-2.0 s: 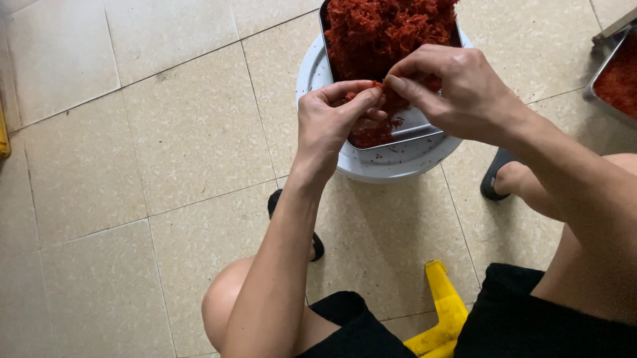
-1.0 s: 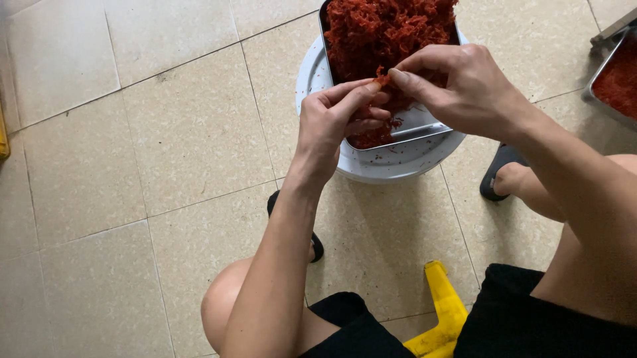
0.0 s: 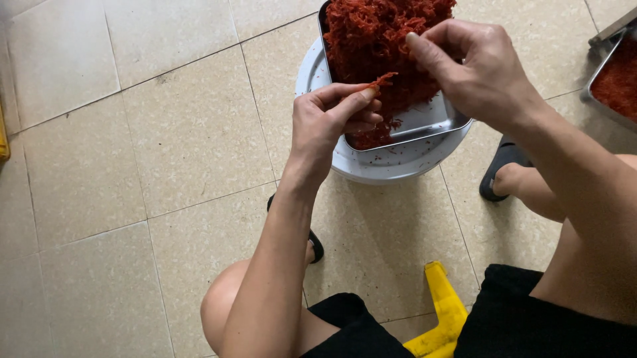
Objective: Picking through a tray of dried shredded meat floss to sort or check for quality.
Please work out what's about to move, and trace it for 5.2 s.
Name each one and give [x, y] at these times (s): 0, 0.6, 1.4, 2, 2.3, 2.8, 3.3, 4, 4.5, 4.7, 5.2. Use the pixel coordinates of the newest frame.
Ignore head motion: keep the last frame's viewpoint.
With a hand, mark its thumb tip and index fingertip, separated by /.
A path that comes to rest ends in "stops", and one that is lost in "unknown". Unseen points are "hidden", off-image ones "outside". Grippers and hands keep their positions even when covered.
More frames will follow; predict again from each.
left hand: [367, 93]/[372, 87] [357, 87]/[368, 80] [353, 88]/[365, 81] [373, 92]/[377, 84] [372, 93]/[376, 85] [361, 90]/[368, 85] [378, 94]/[380, 83] [374, 92]/[379, 86] [373, 95]/[378, 89] [369, 93]/[374, 89] [367, 91]/[369, 85]
right hand: [413, 51]/[414, 57] [388, 74]/[384, 82] [413, 42]/[407, 55] [391, 70]/[392, 67] [391, 65]/[382, 75] [414, 40]/[407, 50] [392, 65]/[389, 72] [396, 84]/[397, 74] [398, 77]/[399, 71] [412, 49]/[418, 43] [394, 82]/[394, 74]

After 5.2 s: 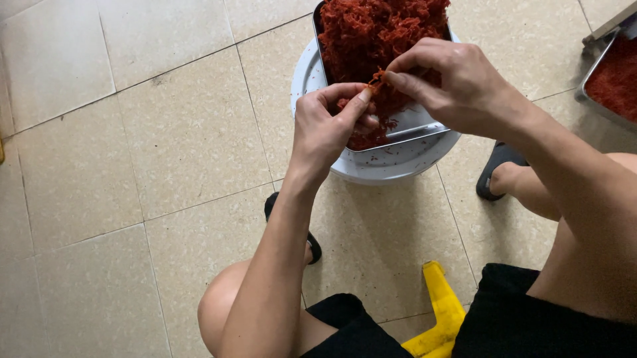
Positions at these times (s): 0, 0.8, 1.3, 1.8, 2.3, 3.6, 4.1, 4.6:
small clump of red meat floss: [375, 85] [381, 83] [379, 86] [360, 81] [383, 118] [354, 86] [343, 87] [351, 80]
left hand: [366, 94]/[368, 88] [379, 99]/[383, 87] [370, 95]/[377, 88] [349, 84]/[356, 77] [372, 116]/[367, 110] [337, 72]/[367, 84] [323, 75]/[353, 76] [339, 75]/[366, 72]
right hand: [393, 85]/[393, 77] [394, 81]/[391, 74] [391, 85]/[390, 77] [407, 64]/[407, 54] [395, 111]/[396, 95] [390, 75]/[393, 70] [393, 108]/[392, 90] [383, 98]/[374, 87]

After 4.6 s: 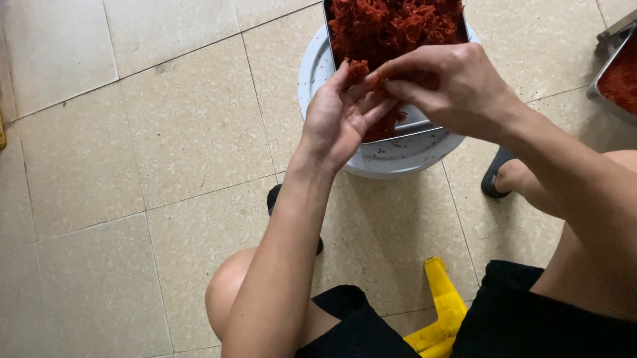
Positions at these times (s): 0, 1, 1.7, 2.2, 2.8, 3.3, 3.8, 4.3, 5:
small clump of red meat floss: [356, 71] [366, 75] [368, 67] [373, 68] [367, 66] [382, 62] [381, 64] [383, 72] [372, 77]
left hand: [344, 64]/[372, 62] [370, 81]/[369, 66] [374, 75]/[381, 75] [378, 79]/[379, 74] [363, 63]/[376, 72] [376, 71]/[385, 66] [374, 73]/[382, 67] [384, 79]/[387, 73] [371, 78]/[371, 73]
right hand: [389, 90]/[380, 78] [410, 67]/[399, 46] [410, 65]/[398, 41] [411, 53]/[407, 49] [403, 66]/[403, 57] [400, 65]/[396, 62] [398, 68]/[397, 64] [396, 75]/[396, 66] [407, 54]/[404, 58]

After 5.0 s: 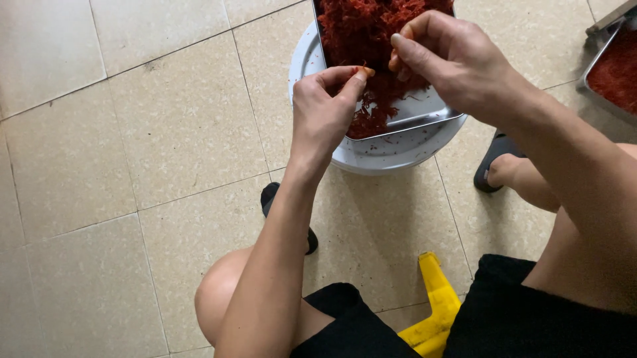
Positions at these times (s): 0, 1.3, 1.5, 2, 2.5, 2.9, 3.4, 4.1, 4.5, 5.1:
small clump of red meat floss: [364, 73] [383, 79] [356, 90] [359, 87] [374, 77] [380, 65] [378, 62] [381, 66] [374, 62] [373, 71]
left hand: [363, 74]/[364, 68] [368, 82]/[384, 78] [339, 72]/[367, 66] [367, 79]/[368, 56] [373, 80]/[375, 68] [377, 79]/[378, 63] [368, 75]/[373, 64] [369, 75]/[377, 64] [360, 66]/[369, 58] [368, 76]/[374, 68]
right hand: [398, 49]/[396, 53] [386, 69]/[392, 59] [394, 72]/[390, 54] [386, 72]/[389, 59] [393, 54]/[393, 57] [388, 56]/[385, 58] [401, 35]/[395, 55] [386, 62]/[388, 53] [390, 54]/[392, 54] [410, 24]/[407, 34]

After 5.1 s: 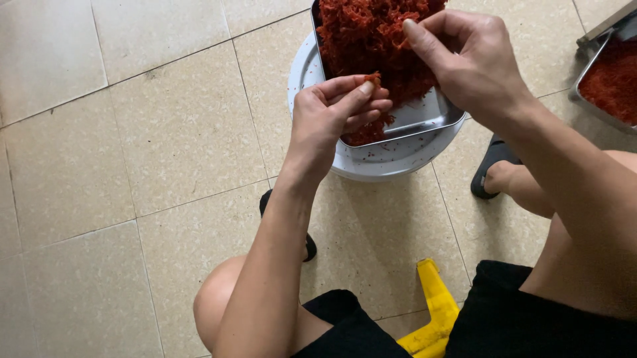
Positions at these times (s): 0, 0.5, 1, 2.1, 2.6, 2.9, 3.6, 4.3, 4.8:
small clump of red meat floss: [373, 81] [376, 83] [372, 85] [384, 88] [371, 85] [373, 86] [371, 82] [364, 104] [345, 116]
left hand: [368, 85]/[374, 78] [373, 91]/[378, 80] [372, 90]/[376, 81] [378, 95]/[383, 90] [365, 89]/[372, 83] [368, 90]/[378, 86] [367, 85]/[377, 80] [361, 89]/[367, 104] [347, 93]/[339, 55]
right hand: [409, 36]/[406, 45] [384, 78]/[389, 71] [380, 86]/[379, 74] [386, 77]/[389, 75] [394, 83]/[390, 71] [387, 90]/[381, 78] [379, 79]/[384, 72] [394, 93]/[384, 84] [377, 103]/[378, 88]

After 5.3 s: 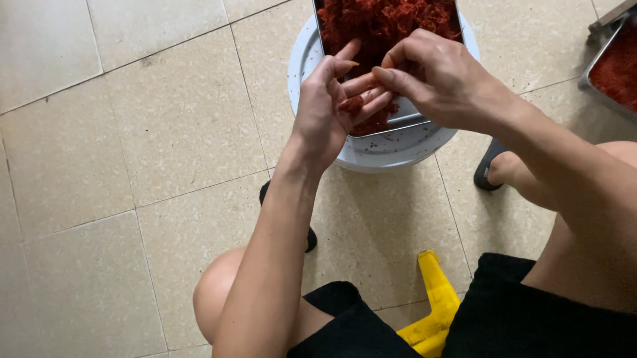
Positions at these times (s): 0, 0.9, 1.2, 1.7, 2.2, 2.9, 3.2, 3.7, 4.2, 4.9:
small clump of red meat floss: [351, 104] [360, 104] [362, 103] [338, 111] [347, 110] [358, 83] [357, 69] [361, 66] [361, 77] [368, 66]
left hand: [346, 68]/[354, 43] [295, 202]/[277, 184] [353, 85]/[364, 90] [328, 57]/[364, 67] [330, 59]/[359, 56] [354, 76]/[358, 72] [347, 61]/[358, 65] [341, 52]/[357, 61] [351, 65]/[356, 57] [364, 72]/[371, 68]
right hand: [382, 80]/[390, 71] [397, 175]/[396, 171] [389, 115]/[387, 110] [392, 76]/[389, 66] [366, 110]/[361, 97] [369, 89]/[358, 63] [368, 72]/[361, 63] [382, 55]/[374, 63] [388, 47]/[385, 56] [398, 32]/[394, 48]

